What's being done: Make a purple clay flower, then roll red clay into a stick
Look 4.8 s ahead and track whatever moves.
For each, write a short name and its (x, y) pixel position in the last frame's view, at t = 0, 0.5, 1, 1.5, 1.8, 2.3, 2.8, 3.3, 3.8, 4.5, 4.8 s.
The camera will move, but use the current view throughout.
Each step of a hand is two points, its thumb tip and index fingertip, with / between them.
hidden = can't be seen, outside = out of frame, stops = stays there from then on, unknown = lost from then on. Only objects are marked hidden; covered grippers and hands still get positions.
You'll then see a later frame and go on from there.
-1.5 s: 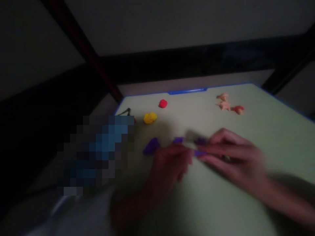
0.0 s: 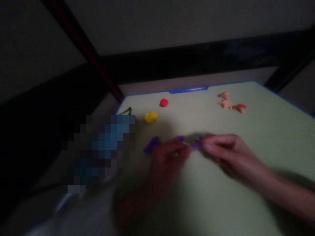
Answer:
purple clay petal: (194, 147) (197, 150) (200, 152) (200, 152) (199, 152) (201, 153) (194, 150) (196, 150) (197, 150) (197, 149) (199, 152)
left hand: (191, 147)/(192, 157) (195, 152)/(193, 162) (196, 152)/(192, 164) (196, 153)/(191, 165) (196, 152)/(191, 163) (197, 152)/(194, 158) (188, 144)/(190, 157) (197, 153)/(195, 156) (196, 152)/(193, 156) (193, 148)/(190, 159) (194, 153)/(194, 161)
right hand: (202, 148)/(201, 152) (197, 149)/(202, 157) (204, 156)/(196, 150) (210, 156)/(199, 154) (204, 157)/(196, 146) (202, 157)/(196, 151) (200, 150)/(201, 156) (199, 152)/(198, 158) (197, 156)/(193, 152) (200, 149)/(199, 154) (201, 156)/(195, 154)

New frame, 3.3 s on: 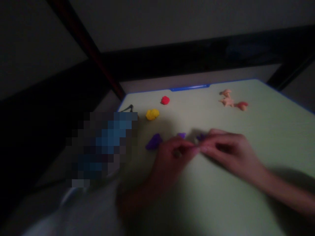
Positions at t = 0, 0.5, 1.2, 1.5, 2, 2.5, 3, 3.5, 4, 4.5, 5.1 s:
purple clay petal: (197, 147) (198, 146) (198, 146) (200, 148) (199, 149) (198, 150) (194, 142) (200, 141) stops
left hand: (199, 149)/(196, 152) (197, 148)/(194, 153) (195, 144)/(191, 156) (195, 150)/(195, 157) (197, 153)/(197, 144) (197, 153)/(198, 147) (192, 145)/(194, 137) (196, 144)/(199, 140) stops
right hand: (200, 148)/(199, 154) (199, 152)/(195, 148) (202, 145)/(200, 150) (202, 153)/(196, 150) (206, 150)/(198, 147) (205, 153)/(199, 148) (213, 130)/(211, 134) (212, 132)/(207, 134) (216, 139)/(204, 141) (215, 147)/(207, 147) (212, 148)/(208, 150)

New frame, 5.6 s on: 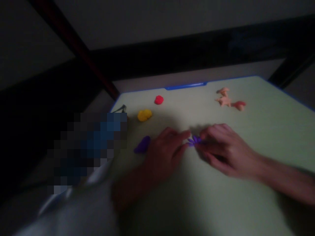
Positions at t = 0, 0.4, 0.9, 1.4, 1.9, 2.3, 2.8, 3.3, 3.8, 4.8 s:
left hand: (186, 145)/(191, 134) (191, 154)/(194, 134) (184, 147)/(188, 125) (197, 158)/(198, 128) (198, 165)/(197, 128) (194, 163)/(192, 125) (195, 164)/(195, 128) (195, 163)/(196, 129) (197, 169)/(197, 130) (202, 175)/(202, 131)
right hand: (203, 154)/(199, 154) (203, 154)/(198, 153) (203, 154)/(198, 153) (203, 154)/(197, 152) (203, 155)/(199, 154) (202, 154)/(198, 153) (206, 151)/(196, 149) (200, 152)/(197, 149) (211, 145)/(198, 140) (214, 133)/(203, 136)

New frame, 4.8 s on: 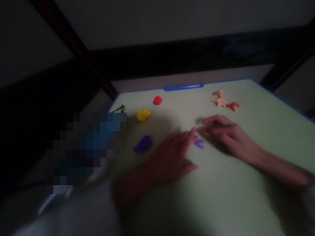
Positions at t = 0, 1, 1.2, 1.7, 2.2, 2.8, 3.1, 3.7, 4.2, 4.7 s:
left hand: (199, 171)/(199, 130) (196, 167)/(197, 142) (196, 168)/(197, 143) (196, 167)/(197, 144) (196, 166)/(196, 143) (195, 165)/(196, 143) (194, 164)/(195, 143) (195, 166)/(195, 144) (195, 165)/(196, 144) (195, 165)/(198, 144)
right hand: (210, 132)/(200, 135) (207, 136)/(201, 143) (209, 135)/(201, 142) (205, 144)/(198, 145) (205, 145)/(197, 145) (203, 147)/(195, 144) (205, 144)/(191, 134) (209, 145)/(199, 145) (209, 143)/(200, 144) (209, 149)/(200, 148)

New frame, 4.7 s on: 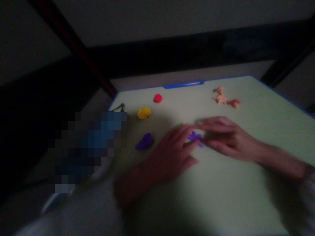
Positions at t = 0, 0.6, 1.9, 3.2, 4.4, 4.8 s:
small purple clay strip: hidden hidden (189, 157) (190, 166) hidden (159, 137)
left hand: (197, 161)/(200, 141) (196, 162)/(198, 139) (188, 152)/(184, 165) (194, 156)/(196, 167) (169, 141)/(173, 135) (182, 153)/(184, 160)
right hand: (210, 146)/(201, 145) (217, 143)/(201, 138) (192, 163)/(187, 159) (192, 163)/(200, 173) (201, 134)/(203, 147) (193, 144)/(188, 141)

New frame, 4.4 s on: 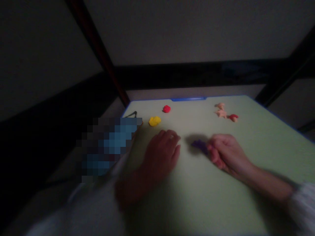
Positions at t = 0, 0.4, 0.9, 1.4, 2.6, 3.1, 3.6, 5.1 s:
tiny purple clay bit: hidden (205, 144) (201, 160) (197, 157) (193, 160) hidden hidden (196, 166)
left hand: (178, 145)/(181, 141) (189, 157)/(191, 163) (199, 159)/(199, 164) (197, 155)/(195, 166) (195, 153)/(200, 169) (204, 168)/(194, 174) (207, 173)/(194, 171) (207, 174)/(197, 167)
right hand: (207, 139)/(208, 151) (201, 148)/(196, 144) (198, 166)/(192, 162) (201, 162)/(196, 160) (221, 120)/(221, 127) (217, 123)/(218, 129) (217, 123)/(217, 129) (212, 126)/(213, 132)

